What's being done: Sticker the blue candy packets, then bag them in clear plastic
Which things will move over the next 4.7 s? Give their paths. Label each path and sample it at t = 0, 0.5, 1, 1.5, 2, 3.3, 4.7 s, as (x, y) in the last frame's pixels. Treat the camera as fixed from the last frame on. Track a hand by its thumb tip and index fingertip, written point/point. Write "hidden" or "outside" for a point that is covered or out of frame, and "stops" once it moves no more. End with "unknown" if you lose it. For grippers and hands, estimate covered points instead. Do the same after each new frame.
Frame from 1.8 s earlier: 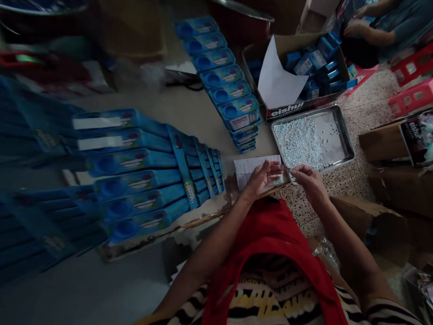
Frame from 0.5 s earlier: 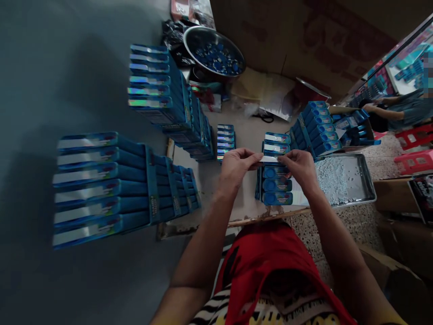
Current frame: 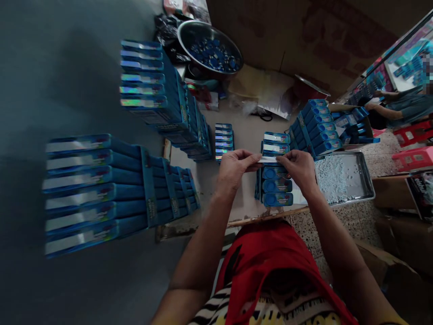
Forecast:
holographic sticker strip: hidden (287, 175) (296, 172) (271, 171) (268, 173) (266, 173) (270, 173)
left hand: (264, 154)/(256, 157) (265, 159)/(259, 162) (265, 168)/(261, 164) (267, 172)/(258, 176) (267, 170)/(258, 174) (265, 170)/(253, 174) unknown
right hand: (277, 156)/(281, 164) (275, 158)/(291, 160) (292, 142)/(299, 152) (277, 165)/(292, 158) (276, 169)/(289, 163) (276, 171)/(289, 161) (300, 189)/(298, 187)

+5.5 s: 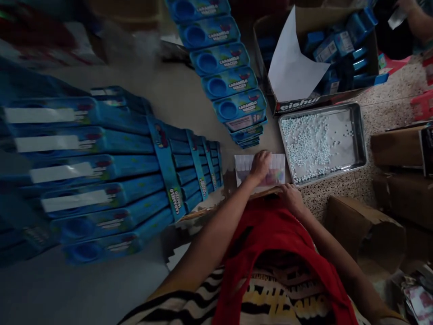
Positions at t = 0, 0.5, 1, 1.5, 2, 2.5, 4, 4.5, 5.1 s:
holographic sticker sheet with white backing: (260, 170) (260, 172) (265, 175) (268, 173) (275, 179) (271, 191) (277, 176) (277, 175) (258, 176)
left hand: (268, 163)/(272, 157) (244, 173)/(234, 166) (248, 178)/(244, 174) (256, 179)/(254, 171) (261, 170)/(260, 172) (269, 172)/(268, 174) (252, 160)/(251, 163) unknown
right hand: (281, 192)/(280, 188) (280, 177)/(282, 175) (288, 179)/(290, 166) (290, 177)/(291, 168) (289, 179)/(285, 170) (276, 175)/(274, 168) (252, 167)/(246, 161) (255, 172)/(254, 172) (263, 191)/(271, 191)

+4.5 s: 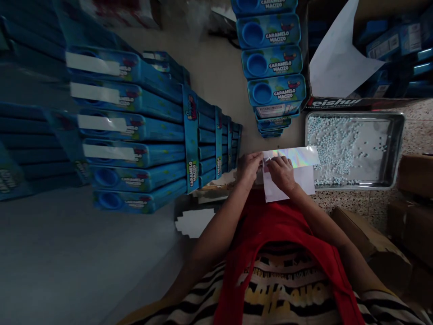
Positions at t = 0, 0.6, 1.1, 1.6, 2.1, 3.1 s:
holographic sticker sheet with white backing: (290, 173) (273, 171) stops
holographic sticker strip: hidden (267, 186) (188, 262) (85, 186) (90, 184) (95, 186)
holographic sticker strip: hidden hidden (267, 259) (207, 199) (204, 201) (179, 214)
right hand: (269, 165)/(268, 164) (276, 190)/(283, 191) (227, 248)/(241, 252) (128, 173)/(149, 187) (132, 173)/(152, 187) unknown

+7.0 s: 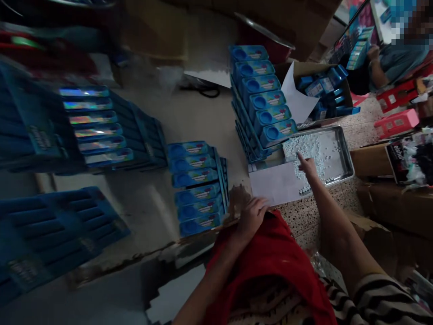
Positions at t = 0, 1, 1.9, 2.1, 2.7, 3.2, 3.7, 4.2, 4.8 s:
holographic sticker strip: hidden hidden hidden (271, 188) (278, 201) (199, 165) (192, 145) (193, 146) (196, 145)
holographic sticker strip: hidden hidden hidden hidden hidden (214, 182) (204, 159) (208, 159) (215, 158)
left hand: (267, 204)/(270, 203) (262, 173)/(262, 175) (257, 172)/(259, 178) (256, 170)/(255, 174) (264, 194)/(270, 194) (178, 168)/(178, 172) (170, 141)/(172, 148) (171, 146)/(174, 151) (181, 155)/(173, 155)

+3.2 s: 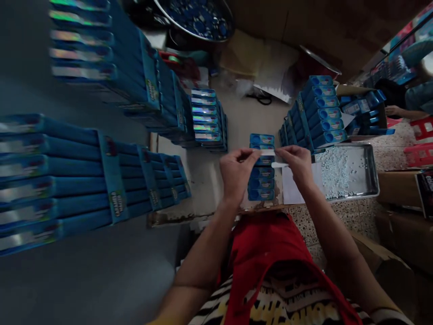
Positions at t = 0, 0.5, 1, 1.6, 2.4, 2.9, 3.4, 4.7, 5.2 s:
holographic sticker strip: (268, 153) (259, 139) stops
holographic sticker strip: (279, 165) (268, 149) (268, 150) (276, 150) (255, 150) stops
left hand: (262, 151)/(258, 154) (251, 133)/(247, 139) (252, 137)/(249, 141) (249, 144)/(243, 144) (249, 145)/(242, 152) (251, 145)/(244, 152) (252, 145)/(245, 152) (293, 202)/(289, 200) (299, 177)/(294, 171)
right hand: (276, 150)/(278, 155) (264, 136)/(267, 142) (266, 138)/(273, 138) (272, 131)/(281, 135) (261, 146)/(279, 137) (266, 146)/(276, 135) (265, 146)/(276, 135) (310, 167)/(307, 163) (309, 185)/(306, 186)

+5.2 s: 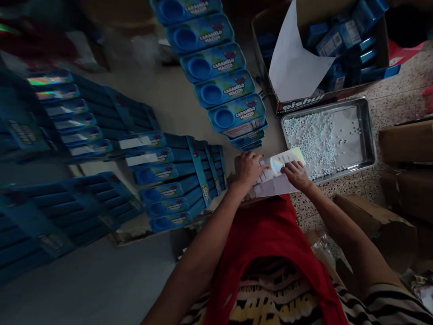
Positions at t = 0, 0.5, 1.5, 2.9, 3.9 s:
holographic sticker sheet with white backing: (277, 173) (276, 179) (270, 179) (226, 203) (226, 203)
holographic sticker strip: hidden hidden (262, 180) (152, 171) (135, 179)
left hand: (267, 165)/(262, 157) (260, 164)/(260, 164) (250, 162)/(253, 160) (142, 169)/(141, 168) (116, 200)/(124, 188)
right hand: (283, 171)/(282, 171) (274, 169)/(273, 160) (267, 184)/(271, 186) (163, 165)/(180, 169) (164, 159)/(198, 156)

